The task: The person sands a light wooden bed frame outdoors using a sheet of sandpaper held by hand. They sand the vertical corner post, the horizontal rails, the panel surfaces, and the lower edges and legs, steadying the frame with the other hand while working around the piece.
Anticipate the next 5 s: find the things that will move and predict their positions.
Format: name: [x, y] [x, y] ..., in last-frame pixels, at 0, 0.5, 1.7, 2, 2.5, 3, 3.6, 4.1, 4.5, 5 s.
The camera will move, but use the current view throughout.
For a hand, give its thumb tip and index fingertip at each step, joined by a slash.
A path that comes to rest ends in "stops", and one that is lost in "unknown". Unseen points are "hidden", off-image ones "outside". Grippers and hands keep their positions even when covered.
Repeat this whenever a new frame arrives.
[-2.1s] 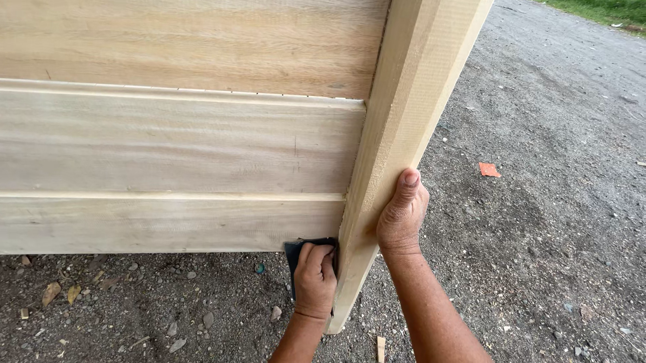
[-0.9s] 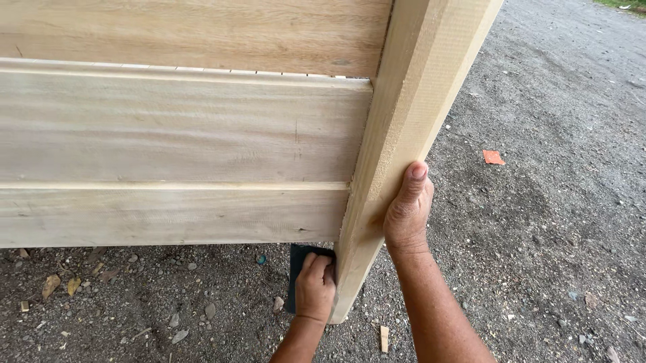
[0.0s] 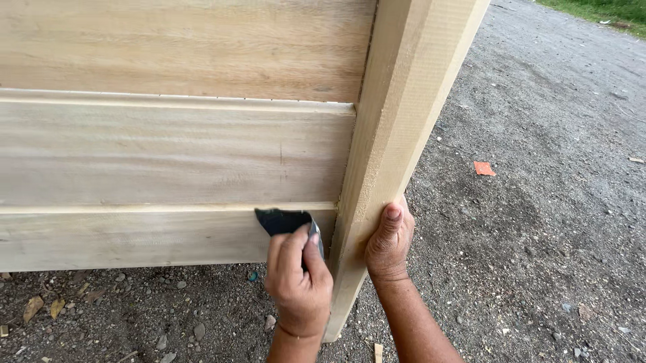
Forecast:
dark sandpaper sheet: [290, 227] [297, 235] [297, 185] [301, 197] [312, 231] [337, 267] [319, 274] [316, 282] stops
left hand: [319, 232]/[319, 223] [328, 219]/[332, 212] [329, 180]/[334, 173] [328, 184]/[336, 175] [340, 242]/[305, 224] [355, 285]/[329, 263] [323, 264]/[341, 271] [321, 267]/[339, 273] [321, 282]/[335, 284] [321, 277]/[337, 283]
right hand: [397, 209]/[378, 186] [396, 208]/[375, 189] [392, 206]/[372, 183] [393, 206]/[373, 182] [399, 204]/[374, 197] [409, 205]/[384, 190] [418, 205]/[405, 173] [328, 265]/[353, 249] [329, 271]/[353, 261] [330, 272]/[355, 262]

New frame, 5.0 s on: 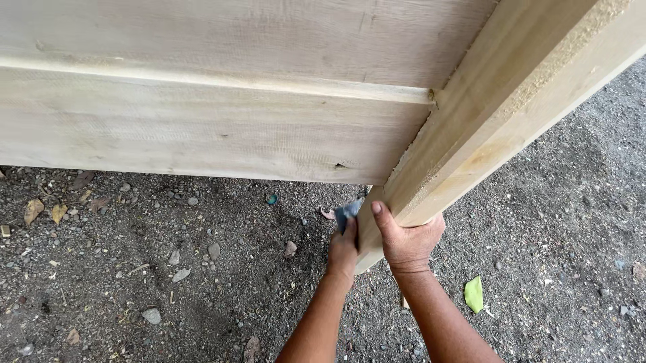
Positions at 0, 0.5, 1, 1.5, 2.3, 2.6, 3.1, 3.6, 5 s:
dark sandpaper sheet: [347, 214] [341, 232] [340, 255] [342, 249] [347, 224] [357, 198] [359, 198] [355, 217] [354, 229]
left hand: [352, 207]/[368, 215] [347, 216]/[363, 224] [350, 250]/[360, 242] [351, 246]/[361, 244] [350, 225]/[369, 233] [357, 201]/[372, 211] [363, 196]/[374, 207] [355, 227]/[364, 220] [357, 233]/[368, 224]
right hand: [372, 203]/[401, 194] [372, 204]/[403, 196] [374, 207]/[405, 194] [372, 208]/[400, 196] [372, 208]/[402, 195] [372, 210]/[406, 196] [373, 208]/[416, 193] [373, 214]/[401, 201] [421, 211]/[404, 186]

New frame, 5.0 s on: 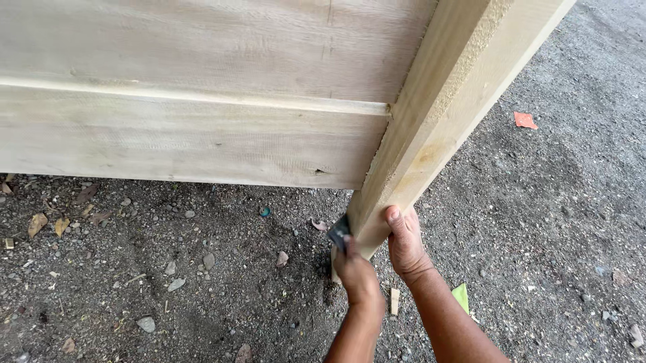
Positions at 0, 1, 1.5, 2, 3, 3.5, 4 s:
dark sandpaper sheet: [340, 233] [336, 219] [347, 240] [373, 184] [418, 78] outside hidden
left hand: [342, 236]/[353, 229] [340, 218]/[354, 225] [357, 238]/[355, 223] [410, 216]/[394, 180] [454, 137]/[457, 85] outside unknown
right hand: [397, 211]/[384, 191] [394, 217]/[383, 200] [395, 218]/[380, 209] [410, 191]/[377, 182] [582, 21]/outside outside outside

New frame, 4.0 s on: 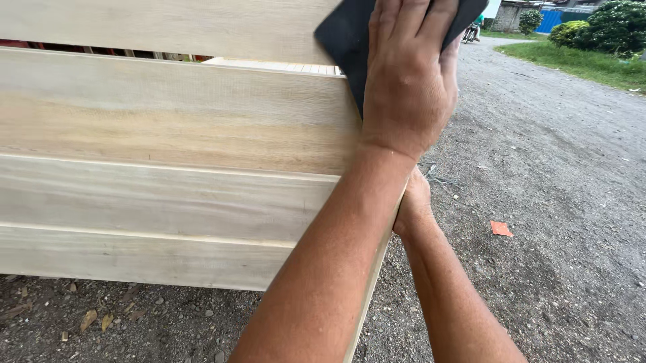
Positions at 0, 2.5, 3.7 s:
dark sandpaper sheet: [389, 30] hidden [399, 94]
right hand: [402, 155]/[389, 149] [407, 173]/[392, 173] [359, 130]/[328, 142]

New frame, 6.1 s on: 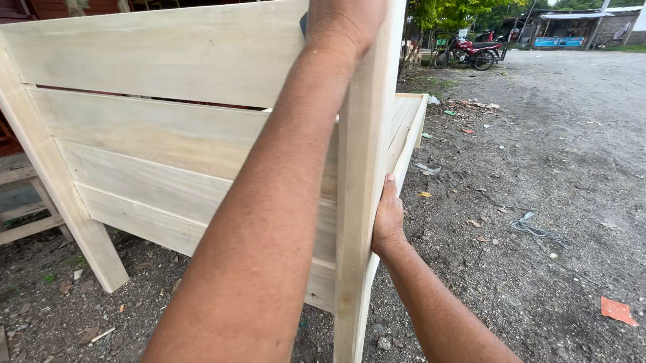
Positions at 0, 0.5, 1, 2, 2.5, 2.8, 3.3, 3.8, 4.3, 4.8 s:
dark sandpaper sheet: hidden hidden [320, 113] [297, 74] [313, 166] [345, 230] [345, 179] [354, 115] [343, 105] [345, 145]
right hand: [393, 176]/[364, 184] [377, 175]/[349, 183] [348, 168]/[327, 184] [352, 158]/[320, 169] [353, 159]/[324, 172] [357, 161]/[332, 170] [350, 166]/[328, 185] [351, 173]/[327, 185] [350, 99]/[334, 95] [345, 33]/[351, 3]

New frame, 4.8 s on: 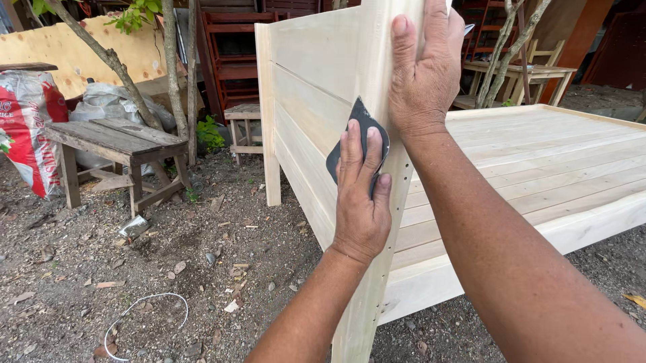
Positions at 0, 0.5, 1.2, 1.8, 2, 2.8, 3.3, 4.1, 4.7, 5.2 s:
dark sandpaper sheet: [357, 149] [347, 213] [358, 191] [353, 174] [348, 261] [359, 186] [358, 174] [355, 221] [347, 246] [347, 266]
left hand: [385, 168]/[376, 122] [372, 194]/[348, 160] [369, 205]/[349, 177] [365, 198]/[345, 168] [361, 242]/[342, 211] [374, 219]/[353, 189] [378, 211]/[360, 178] [364, 234]/[345, 208] [358, 268]/[347, 244] [359, 282]/[347, 260]
right hand: [403, 28]/outside [405, 73]/[447, 34] [412, 86]/[421, 76] [413, 89]/[419, 77] [413, 88]/[417, 77] [414, 89]/[419, 75] [413, 89]/[419, 76] [354, 165]/[424, 137] [354, 214]/[415, 187] [352, 246]/[401, 218]

